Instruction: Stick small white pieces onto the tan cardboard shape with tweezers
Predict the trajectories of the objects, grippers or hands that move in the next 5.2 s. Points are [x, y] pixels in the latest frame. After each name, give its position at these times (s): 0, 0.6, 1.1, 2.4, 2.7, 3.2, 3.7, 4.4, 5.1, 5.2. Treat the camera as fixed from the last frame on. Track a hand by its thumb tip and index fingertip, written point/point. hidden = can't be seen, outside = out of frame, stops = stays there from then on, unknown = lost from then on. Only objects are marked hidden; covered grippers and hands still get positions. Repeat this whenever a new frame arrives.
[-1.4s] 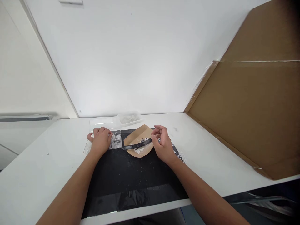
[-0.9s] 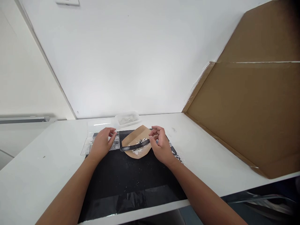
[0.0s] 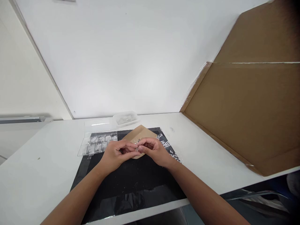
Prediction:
small clear artificial nail tip: [137, 148] [137, 150] [138, 151] [137, 152] [138, 152] [138, 153] [139, 152] [140, 141] [142, 140] [142, 139]
small clear artificial nail tip: [135, 150] [134, 152] [135, 153] [134, 152] [134, 153] [134, 154] [135, 153] [121, 137] [106, 133] [105, 133]
left hand: [137, 153]/[137, 149] [137, 154]/[137, 152] [137, 156]/[139, 150] [138, 156]/[140, 149] [138, 158]/[139, 149] [138, 159]/[139, 151] [136, 158]/[140, 151] [120, 139]/[122, 138] [106, 134]/[104, 135] [105, 133]/[104, 134]
right hand: [139, 148]/[136, 147] [138, 151]/[134, 151] [139, 152]/[137, 152] [138, 153]/[137, 154] [138, 153]/[139, 157] [139, 154]/[139, 157] [139, 153]/[139, 156] [142, 141]/[144, 143] [143, 140]/[147, 140] [142, 140]/[147, 139]

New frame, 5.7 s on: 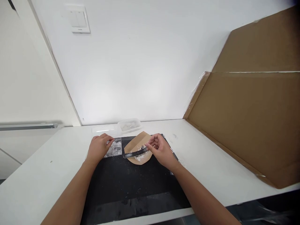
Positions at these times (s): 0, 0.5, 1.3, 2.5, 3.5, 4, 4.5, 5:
black curved nail file: [136, 153] [136, 153] [135, 153] [136, 144] [139, 142] [140, 156] stops
small clear artificial nail tip: [146, 145] [146, 145] [142, 151] [148, 142] [147, 142] [149, 140] hidden hidden
left hand: [114, 139]/[113, 140] [115, 137]/[118, 134] [135, 157]/[134, 153] [133, 144]/[129, 148] [134, 144]/[133, 150] [134, 144]/[135, 147] [79, 140]/[97, 130] [81, 141]/[100, 133]
right hand: [146, 143]/[151, 141] [146, 144]/[148, 144] [142, 150]/[145, 153] [149, 141]/[152, 145] [147, 142]/[152, 146] [150, 139]/[153, 144] [169, 133]/[166, 138] [169, 137]/[171, 141]

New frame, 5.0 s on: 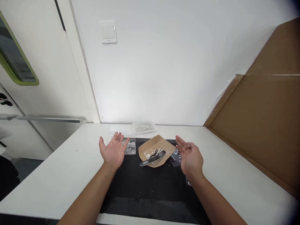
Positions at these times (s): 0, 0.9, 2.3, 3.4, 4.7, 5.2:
left hand: [102, 136]/[117, 131] [100, 137]/[114, 131] [99, 137]/[114, 130] [102, 136]/[118, 128] [147, 165]/[152, 161] [147, 162]/[150, 161]
right hand: [187, 143]/[189, 148] [192, 144]/[192, 147] [192, 144]/[191, 147] [195, 142]/[190, 146] [173, 139]/[169, 140] [170, 142]/[170, 144]

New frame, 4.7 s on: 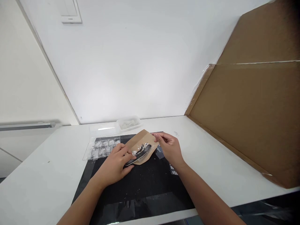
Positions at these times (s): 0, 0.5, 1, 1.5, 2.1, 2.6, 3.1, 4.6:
black curved nail file: [139, 156] [138, 155] [134, 149] [133, 140] [135, 142] [137, 143] [139, 143] [140, 145]
left hand: [132, 165]/[137, 159] [131, 162]/[135, 160] [127, 152]/[129, 150] [122, 146]/[121, 147] [125, 148]/[126, 141] [127, 152]/[131, 142] [128, 154]/[134, 144] [130, 155]/[136, 148]
right hand: [155, 134]/[152, 135] [152, 138]/[153, 140] [149, 140]/[151, 143] [149, 140]/[149, 144] [147, 141]/[148, 144] [149, 140]/[149, 143] stops

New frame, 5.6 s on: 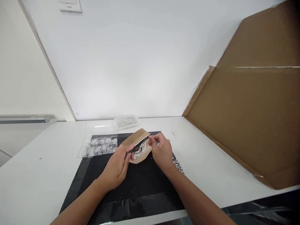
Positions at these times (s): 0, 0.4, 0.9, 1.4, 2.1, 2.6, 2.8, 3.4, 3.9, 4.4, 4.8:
small clear artificial nail tip: [149, 137] [146, 138] [141, 140] [147, 137] [144, 139] [147, 138] [138, 144] [143, 141] [149, 137] [150, 136] [151, 135]
left hand: [130, 156]/[136, 150] [129, 154]/[135, 149] [128, 152]/[133, 146] [131, 155]/[136, 149] [130, 153]/[135, 148] [132, 154]/[137, 148] [131, 154]/[136, 147] [130, 153]/[136, 145] [129, 152]/[134, 144] [130, 153]/[135, 145] [130, 154]/[135, 146]
right hand: [151, 136]/[150, 141] [148, 137]/[148, 141] [143, 140]/[143, 145] [148, 138]/[147, 142] [145, 138]/[146, 143] [148, 138]/[148, 142] [141, 143]/[142, 148] [145, 140]/[145, 145] [149, 137]/[149, 142] [150, 136]/[151, 142] [151, 135]/[152, 141]

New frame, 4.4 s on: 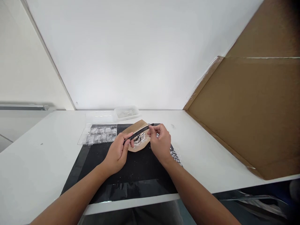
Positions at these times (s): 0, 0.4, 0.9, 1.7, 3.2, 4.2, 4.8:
small clear artificial nail tip: [150, 126] [150, 126] [149, 126] [150, 126] [148, 127] [136, 134] [142, 129]
right hand: [150, 126]/[150, 132] [151, 126]/[151, 131] [150, 126]/[149, 131] [150, 126]/[150, 130] [148, 126]/[148, 131] [140, 133]/[139, 137] [144, 129]/[143, 133]

